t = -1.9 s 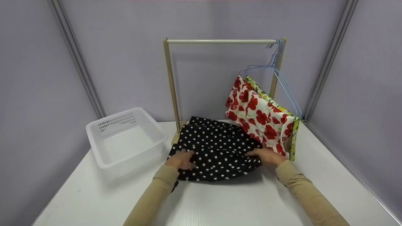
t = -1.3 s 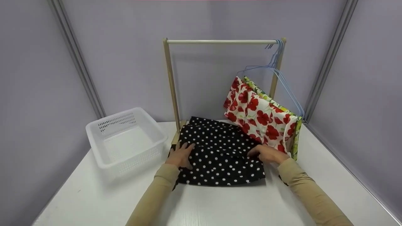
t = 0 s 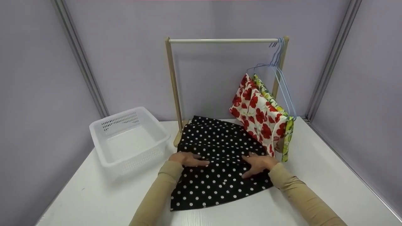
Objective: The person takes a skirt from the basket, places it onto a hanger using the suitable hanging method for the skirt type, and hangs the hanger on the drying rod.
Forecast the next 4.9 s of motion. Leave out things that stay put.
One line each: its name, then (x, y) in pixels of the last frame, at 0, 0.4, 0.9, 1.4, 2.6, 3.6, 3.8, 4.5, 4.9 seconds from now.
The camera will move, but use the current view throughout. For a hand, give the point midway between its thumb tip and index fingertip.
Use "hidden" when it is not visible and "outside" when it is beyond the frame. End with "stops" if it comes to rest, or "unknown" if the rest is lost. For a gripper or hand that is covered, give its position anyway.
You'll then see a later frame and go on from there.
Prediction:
light blue wire hanger: hidden hidden hidden hidden (282, 82) (283, 81) (282, 84) (285, 95) (289, 101)
left hand: (203, 159) (200, 157) (204, 161) (205, 165) stops
right hand: (241, 166) (238, 163) (232, 162) (234, 151) (285, 94) (291, 94) (291, 96) (292, 108) (294, 116)

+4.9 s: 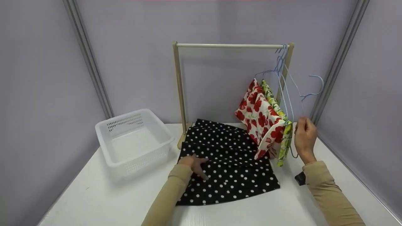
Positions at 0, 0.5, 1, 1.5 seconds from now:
light blue wire hanger: (293, 105) (295, 113) (300, 119) (295, 117)
right hand: (298, 121) (298, 123) (310, 126) (306, 122)

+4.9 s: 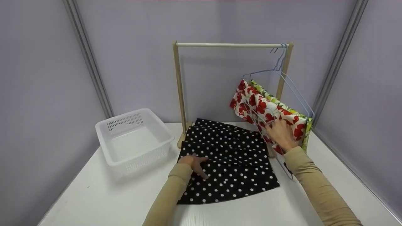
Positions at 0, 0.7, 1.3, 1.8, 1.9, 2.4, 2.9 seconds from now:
black polka-dot skirt: (224, 161) (224, 161) (224, 162) (224, 160) (224, 159) (218, 154) hidden
light blue wire hanger: (268, 133) (269, 139) (269, 142) (268, 142) (268, 142) (270, 142) hidden
left hand: (207, 168) (222, 170) (235, 172) (234, 170) (234, 169) (227, 155) unknown

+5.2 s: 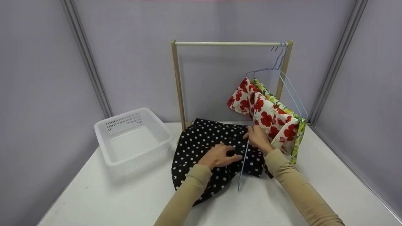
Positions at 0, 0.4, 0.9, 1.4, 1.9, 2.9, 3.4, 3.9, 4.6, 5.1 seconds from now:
black polka-dot skirt: (212, 156) (215, 159) (210, 153) (210, 154) (217, 159) (211, 157) (216, 162) (220, 160) (209, 156) (212, 157)
light blue wire hanger: (246, 148) (242, 148) (235, 146) (234, 145) (226, 152) (225, 150) (218, 154) (213, 154) (210, 149) (211, 150)
left hand: (237, 153) (242, 161) (235, 154) (234, 152) (227, 155) (226, 134) (217, 138) (211, 137) (213, 133) (213, 134)
right hand: (246, 131) (245, 134) (251, 157) (247, 144) (255, 142) (242, 148) (251, 145) (256, 146) (241, 148) (246, 156)

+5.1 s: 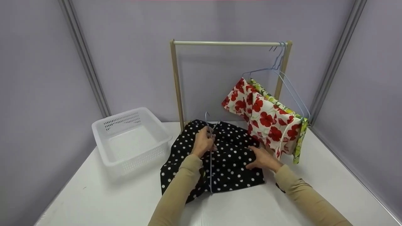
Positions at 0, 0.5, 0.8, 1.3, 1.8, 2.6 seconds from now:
black polka-dot skirt: (212, 159) (217, 164) (224, 168) (229, 168) (228, 161) hidden
light blue wire hanger: (211, 152) (217, 157) (224, 160) (229, 158) (233, 147) hidden
left hand: (213, 135) (217, 139) (221, 140) (227, 136) (231, 127) unknown
right hand: (246, 157) (244, 168) (251, 178) (235, 172) (231, 165) unknown

